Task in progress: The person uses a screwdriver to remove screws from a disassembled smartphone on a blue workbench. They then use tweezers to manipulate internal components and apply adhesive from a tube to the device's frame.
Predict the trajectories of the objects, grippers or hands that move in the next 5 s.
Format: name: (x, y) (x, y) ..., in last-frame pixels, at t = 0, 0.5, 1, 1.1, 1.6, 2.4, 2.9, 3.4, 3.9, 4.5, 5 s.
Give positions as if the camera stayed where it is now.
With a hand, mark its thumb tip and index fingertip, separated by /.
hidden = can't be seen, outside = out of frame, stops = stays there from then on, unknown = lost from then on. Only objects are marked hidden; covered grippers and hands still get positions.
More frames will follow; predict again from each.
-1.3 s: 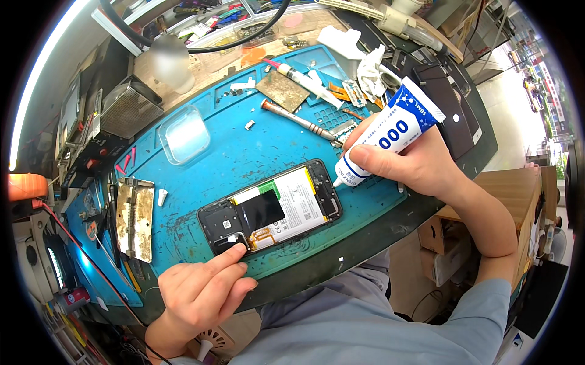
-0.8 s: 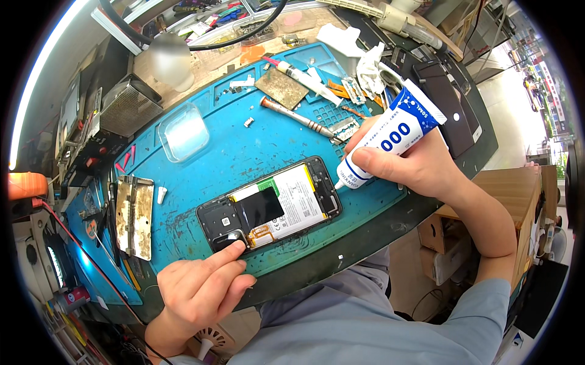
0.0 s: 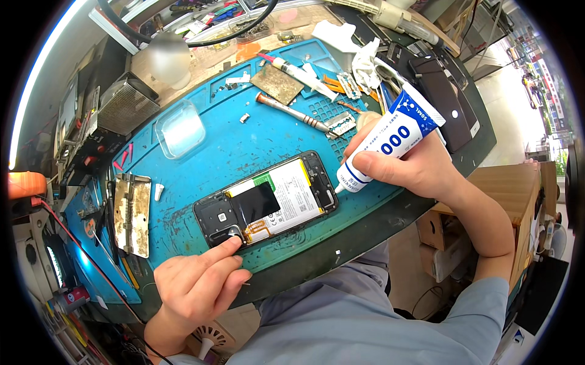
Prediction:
white and blue glue tube: (391, 139) (392, 141) (393, 146) (393, 148) (401, 144) (282, 294) (279, 293) (277, 294) (282, 292) (287, 292) (294, 290)
left hand: (246, 267)/(232, 263) (246, 266)/(232, 263) (245, 266)/(232, 262) (245, 266)/(232, 262) (246, 267)/(232, 262) (166, 261)/(187, 269) (165, 263)/(189, 269) (159, 261)/(188, 270) (164, 252)/(194, 262) (217, 245)/(218, 241) (210, 239)/(215, 238)
right hand: (355, 161)/(352, 155) (354, 168)/(355, 153) (357, 172)/(355, 160) (357, 173)/(354, 161) (362, 167)/(360, 152) (271, 298)/(255, 277) (268, 294)/(251, 274) (266, 293)/(254, 274) (268, 292)/(260, 273) (273, 293)/(265, 271) (278, 291)/(271, 266)

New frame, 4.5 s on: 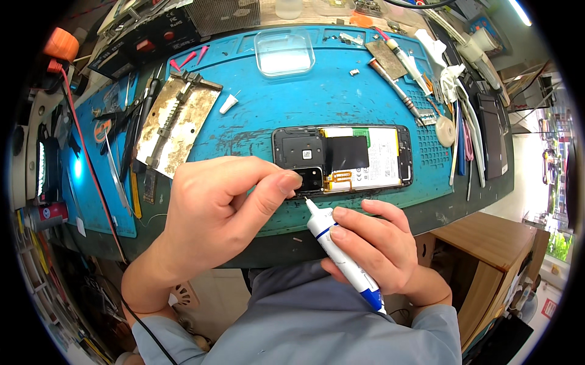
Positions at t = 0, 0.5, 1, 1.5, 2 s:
white and blue glue tube: (346, 256) (353, 255) (361, 254) (367, 253) (371, 252)
left hand: (292, 183)/(286, 181) (284, 174)/(282, 177) (283, 170)/(279, 178) stops
right hand: (323, 256)/(331, 228) (330, 255)/(339, 224) (337, 254)/(347, 224) (343, 253)/(355, 223) (348, 252)/(359, 221)

